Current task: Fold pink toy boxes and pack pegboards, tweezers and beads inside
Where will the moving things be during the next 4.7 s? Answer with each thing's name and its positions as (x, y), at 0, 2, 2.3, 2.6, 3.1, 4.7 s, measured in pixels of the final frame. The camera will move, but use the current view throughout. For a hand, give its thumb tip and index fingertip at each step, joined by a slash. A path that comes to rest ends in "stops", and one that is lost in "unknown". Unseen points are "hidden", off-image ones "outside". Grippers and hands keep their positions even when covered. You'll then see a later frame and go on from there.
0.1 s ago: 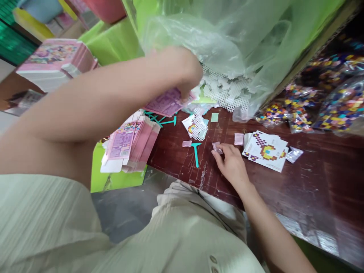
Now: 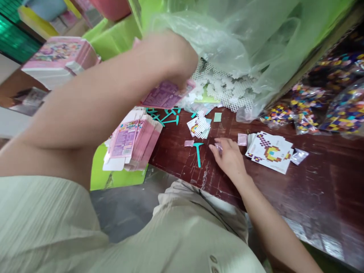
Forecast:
pink toy box: (165, 95) (166, 168) (165, 169) (163, 170) (164, 169) (181, 149)
white pegboard with pattern card: (200, 127) (195, 143) (198, 148) (184, 126) (158, 153) hidden
teal plastic tweezers: (198, 153) (198, 153) (198, 153) (198, 153) (198, 153) (193, 135)
left hand: (210, 46)/(187, 60) (156, 163)/(157, 157) (155, 166)/(156, 160) (155, 168)/(155, 160) (153, 169)/(154, 160) (169, 145)/(170, 144)
right hand: (211, 144)/(213, 139) (195, 144)/(200, 137) (196, 149)/(198, 141) (179, 132)/(186, 122) (184, 143)/(183, 135) (307, 117)/(322, 118)

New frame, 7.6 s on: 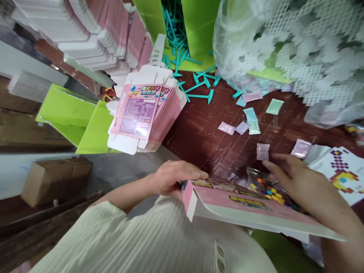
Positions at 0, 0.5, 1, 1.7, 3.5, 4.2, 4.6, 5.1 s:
pink toy box: (239, 203) (225, 175) (248, 193) (243, 197) (228, 185) (203, 169) (214, 183) (250, 216)
bag of colorful beads: (267, 188) (271, 185) (278, 179) (265, 175) (361, 194) (255, 172) outside (303, 217)
left hand: (195, 208)/(203, 173) (193, 195)/(195, 158) (227, 200)/(229, 164) (226, 187)/(227, 163) (220, 172)/(218, 153) (194, 159)/(192, 147) (204, 177)/(204, 157) (239, 207)/(242, 179)

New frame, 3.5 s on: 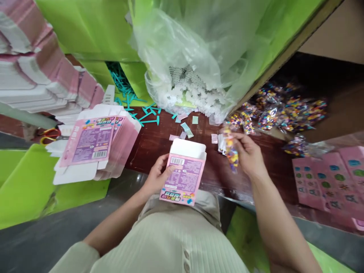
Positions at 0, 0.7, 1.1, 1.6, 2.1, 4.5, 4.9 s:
pink toy box: (183, 174) (165, 172) (173, 177) (197, 185) (205, 186) (198, 190) (200, 182)
bag of colorful beads: (230, 148) (200, 162) (229, 151) (209, 164) (217, 175) (206, 173) hidden
left hand: (174, 165)/(172, 156) (155, 164)/(153, 158) (164, 174)/(163, 162) (188, 181)/(188, 164) (191, 194)/(189, 172) (194, 191)/(192, 173) (191, 182)/(187, 162)
right hand: (232, 138)/(228, 136) (210, 166)/(217, 158) (236, 155)/(241, 146) (211, 163)/(209, 153) (238, 174)/(241, 173) (205, 166)/(204, 165) (216, 174)/(217, 160)

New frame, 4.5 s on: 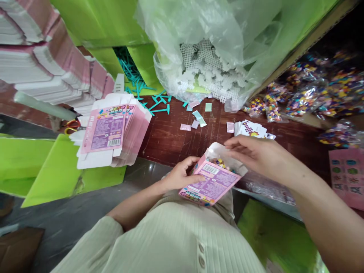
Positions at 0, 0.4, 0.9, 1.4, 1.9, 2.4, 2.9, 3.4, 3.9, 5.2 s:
pink toy box: (210, 180) (213, 172) (213, 189) (213, 195) (240, 190) hidden hidden hidden hidden hidden
pink toy box: (105, 132) (105, 132) (105, 132) (105, 132) (125, 130) (139, 129) (150, 127) (208, 168) (205, 161) (223, 175)
left hand: (206, 181)/(204, 163) (203, 172)/(198, 151) (200, 160)/(202, 159) (207, 163)/(204, 163) (213, 162)/(210, 154) unknown
right hand: (220, 156)/(218, 155) (232, 164)/(234, 149) (235, 178)/(233, 170) (232, 172)/(233, 172) (274, 173)/(266, 168) unknown

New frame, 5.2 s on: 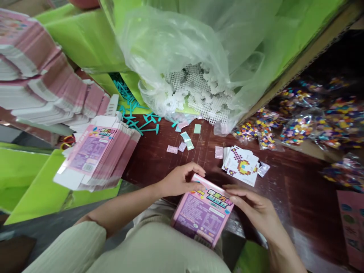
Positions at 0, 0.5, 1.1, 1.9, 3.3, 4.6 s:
pink toy box: (204, 212) (177, 178) (170, 185) (169, 187) (201, 189) (174, 175)
teal plastic tweezers: hidden hidden (160, 138) (192, 136) (236, 152) hidden
left hand: (204, 189)/(203, 177) (152, 163)/(151, 164) (154, 178)/(153, 172) (169, 183)/(163, 167) (193, 185)/(191, 173) (159, 171)/(162, 163)
right hand: (227, 195)/(223, 192) (183, 134)/(183, 130) (161, 135)/(165, 132) (192, 137)/(194, 135) (209, 155)/(225, 143) (242, 123)/(243, 125)

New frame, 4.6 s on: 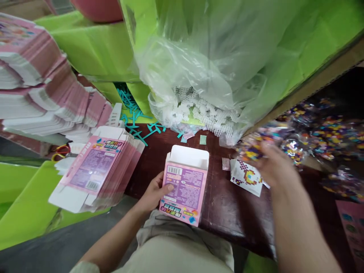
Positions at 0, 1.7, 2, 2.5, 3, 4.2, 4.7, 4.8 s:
pink toy box: (184, 188) (204, 208) (204, 210) (205, 216) (206, 242) (213, 257) hidden hidden
pink toy box: (96, 167) (96, 167) (96, 167) (96, 167) (96, 167) (96, 167) (134, 178) (142, 180)
left hand: (172, 186)/(173, 176) (195, 218)/(192, 194) (195, 218)/(192, 194) (196, 222)/(192, 198) (194, 216)/(198, 211) (207, 227)/(206, 222) unknown

